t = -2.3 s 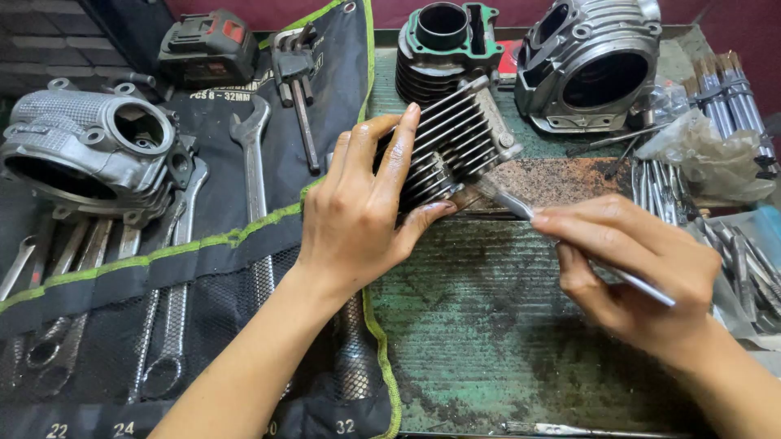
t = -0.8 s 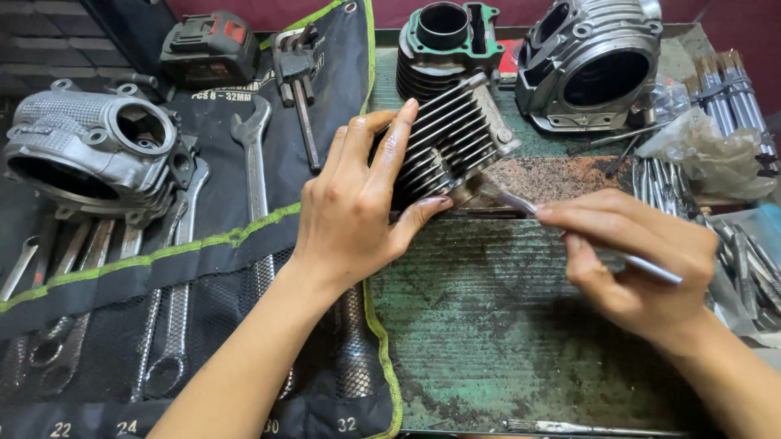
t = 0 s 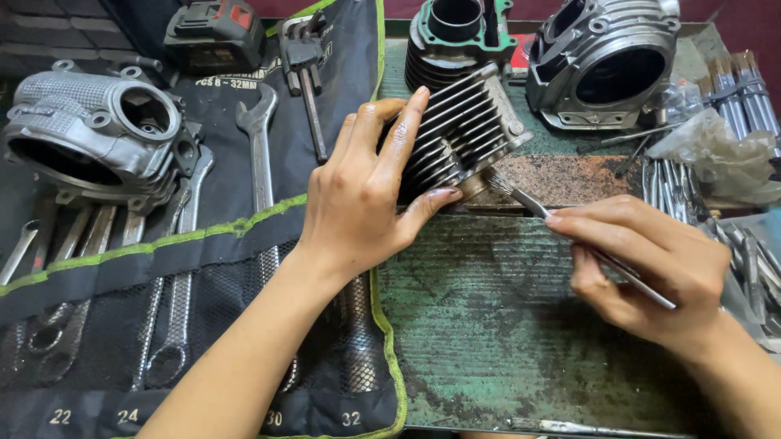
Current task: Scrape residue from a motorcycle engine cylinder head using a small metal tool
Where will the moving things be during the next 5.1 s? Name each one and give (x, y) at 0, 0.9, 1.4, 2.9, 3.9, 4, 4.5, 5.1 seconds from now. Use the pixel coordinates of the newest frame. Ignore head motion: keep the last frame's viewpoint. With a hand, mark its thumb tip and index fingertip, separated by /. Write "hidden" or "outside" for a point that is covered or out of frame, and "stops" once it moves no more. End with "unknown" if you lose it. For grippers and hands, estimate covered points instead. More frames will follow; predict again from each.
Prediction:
finned metal engine cylinder: (454, 139) (459, 137) (456, 136) (506, 127) (472, 172) (472, 170) (467, 175) (480, 189)
thin metal brush-like scraping tool: (578, 239) (564, 246) (562, 250) (715, 205) (692, 214) (697, 213) (654, 232) (682, 236)
left hand: (456, 185)/(420, 89) (451, 184)/(419, 85) (449, 182)/(416, 84) (504, 183)/(466, 86) (447, 221)/(438, 133) (447, 219)/(434, 124) (418, 219)/(435, 134) (420, 224)/(447, 151)
right hand: (579, 236)/(554, 225) (566, 249)/(539, 232) (563, 256)/(536, 237) (717, 193)/(686, 165) (684, 215)/(672, 194) (696, 209)/(678, 193) (646, 238)/(627, 218) (664, 236)/(643, 220)

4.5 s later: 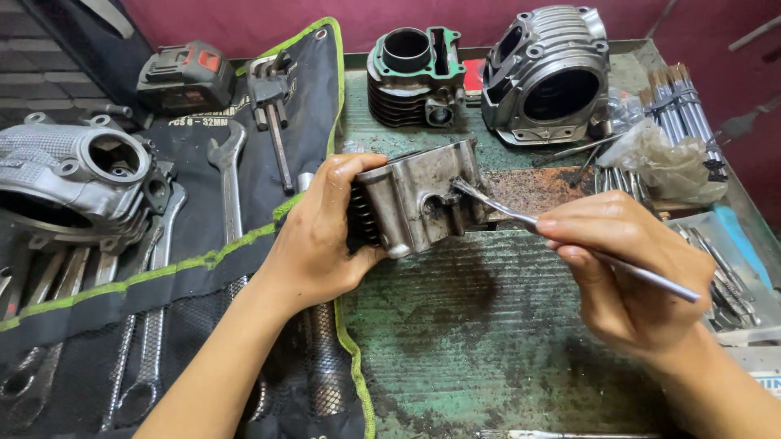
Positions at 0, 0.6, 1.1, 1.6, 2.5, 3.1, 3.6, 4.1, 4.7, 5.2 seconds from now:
finned metal engine cylinder: (415, 198) (426, 210) (421, 203) (420, 201) (426, 196) (426, 195) (429, 195) (444, 198) stops
thin metal brush-like scraping tool: (574, 240) (598, 242) (623, 224) (603, 228) (563, 283) (594, 286) (598, 289) (612, 253) (611, 249) (611, 241)
left hand: (376, 241)/(378, 163) (377, 246)/(388, 178) (381, 246)/(380, 171) (379, 241)/(379, 166) (396, 242)/(377, 161) (396, 243)/(377, 158) (404, 246)/(380, 151) (427, 256)/(408, 149) (432, 253)/(410, 149) (436, 255)/(411, 148)
right hand: (565, 247)/(551, 229) (582, 244)/(566, 230) (633, 224)/(607, 218) (594, 224)/(574, 221) (544, 284)/(533, 266) (571, 282)/(556, 269) (572, 284)/(553, 270) (611, 250)/(591, 240) (608, 242)/(596, 240) (608, 237)/(597, 234)

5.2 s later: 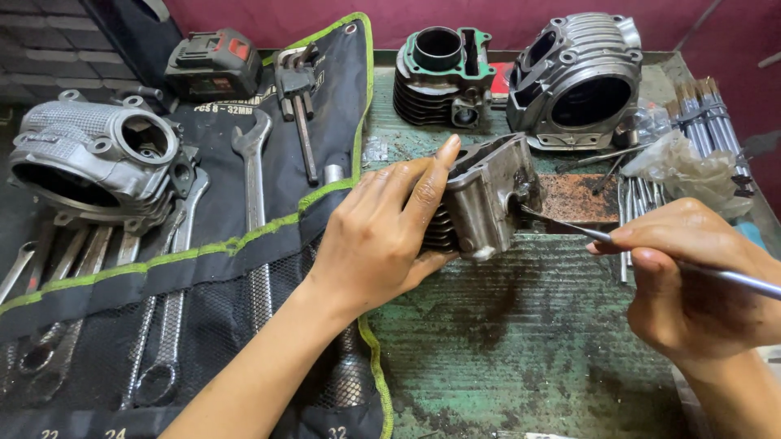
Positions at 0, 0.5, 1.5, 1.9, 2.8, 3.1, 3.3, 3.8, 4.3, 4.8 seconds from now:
finned metal engine cylinder: (478, 198) (478, 198) (479, 200) (479, 200) (480, 200) (475, 196) (467, 186) (467, 186) (473, 193) (477, 199)
thin metal brush-like scraping tool: (649, 250) (649, 253) (645, 247) (649, 251) (648, 250) (649, 232) (648, 212) (629, 232) (635, 243) (639, 239)
left hand: (461, 255)/(451, 145) (454, 257)/(451, 145) (453, 258)/(454, 149) (453, 258)/(452, 148) (454, 254)/(457, 149) (451, 256)/(445, 143) (449, 245)/(425, 136) (450, 244)/(426, 137) (448, 254)/(438, 144) (450, 254)/(452, 149)
right hand: (648, 246)/(634, 243) (651, 245)/(635, 247) (655, 245)/(635, 243) (656, 244)/(634, 247) (650, 246)/(632, 244) (717, 242)/(676, 230) (709, 219)/(684, 215) (644, 231)/(628, 229) (639, 241)/(634, 240) (645, 243)/(636, 241)

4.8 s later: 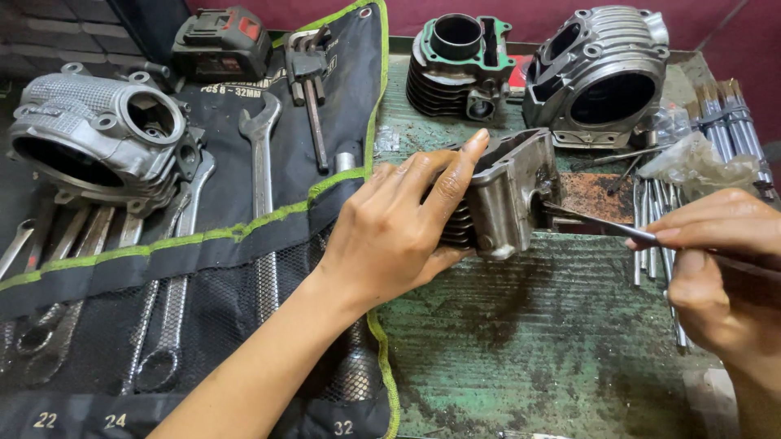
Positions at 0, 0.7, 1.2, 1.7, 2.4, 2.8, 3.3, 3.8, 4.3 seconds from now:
finned metal engine cylinder: (498, 195) (496, 196) (495, 195) (496, 191) (497, 192) (499, 196) (500, 192) (498, 194) (475, 193)
thin metal brush-like scraping tool: (665, 243) (664, 254) (662, 247) (664, 251) (663, 253) (666, 257) (664, 252) (680, 237) (676, 235)
left hand: (463, 250)/(479, 142) (463, 248)/(476, 141) (466, 249)/(474, 141) (464, 246)/(472, 140) (467, 248)/(476, 141) (468, 255)/(479, 145) (467, 251)/(475, 141) (462, 252)/(475, 141) (426, 239)/(444, 134)
right hand: (672, 248)/(661, 245) (671, 242)/(645, 257) (662, 245)/(647, 249) (675, 241)/(647, 255) (651, 249)/(648, 246) (673, 259)/(640, 265) (677, 254)/(645, 255) (705, 262)/(704, 245) (706, 247)/(689, 236)

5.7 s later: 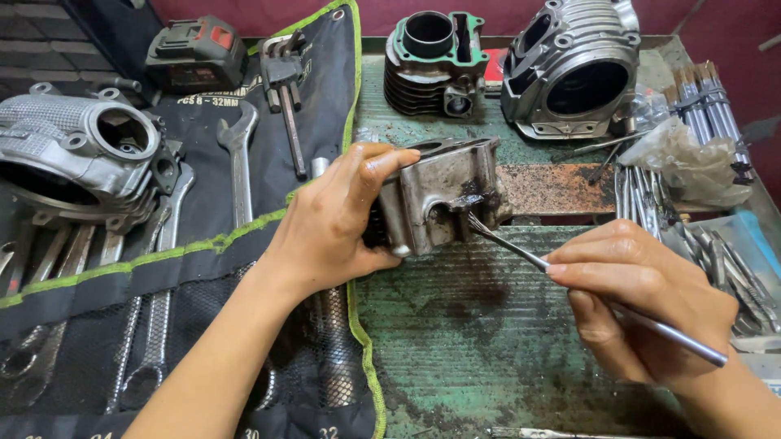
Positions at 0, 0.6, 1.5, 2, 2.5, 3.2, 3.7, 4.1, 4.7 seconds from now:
thin metal brush-like scraping tool: (592, 287) (602, 271) (604, 272) (615, 276) (595, 287) (610, 286) (621, 270) (618, 275) (629, 272)
right hand: (574, 293)/(555, 273) (585, 270)/(569, 251) (584, 273)/(565, 254) (592, 280)/(570, 261) (578, 290)/(559, 272) (589, 287)/(569, 275) (589, 265)/(588, 255) (593, 265)/(583, 258) (606, 258)/(599, 259)

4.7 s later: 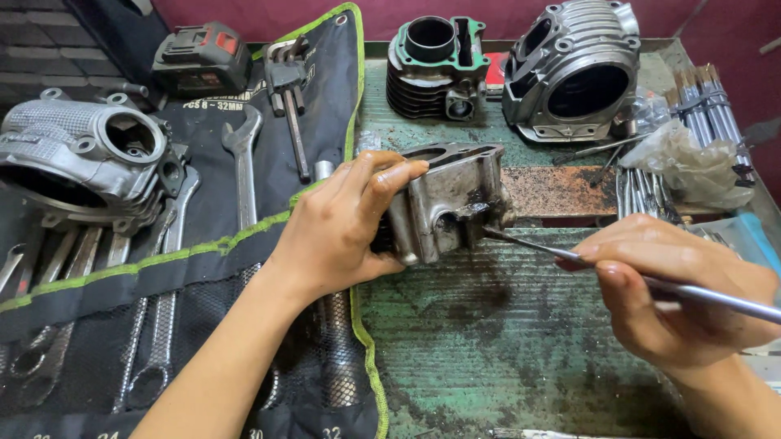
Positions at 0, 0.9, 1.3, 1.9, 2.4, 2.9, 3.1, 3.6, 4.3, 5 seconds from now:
thin metal brush-like scraping tool: (628, 273) (624, 274) (590, 289) (597, 279) (590, 289) (605, 285) (601, 283) (590, 289) (606, 274) (611, 280)
left hand: (401, 256)/(417, 164) (406, 254)/(415, 164) (397, 243)/(409, 162) stops
right hand: (605, 259)/(598, 261) (610, 265)/(596, 262) (565, 282)/(556, 273) (583, 277)/(557, 263) (566, 292)/(543, 273) (590, 286)/(566, 275) (589, 285)/(559, 267) (572, 290)/(553, 275) (588, 274)/(570, 257) (595, 281)/(571, 264)

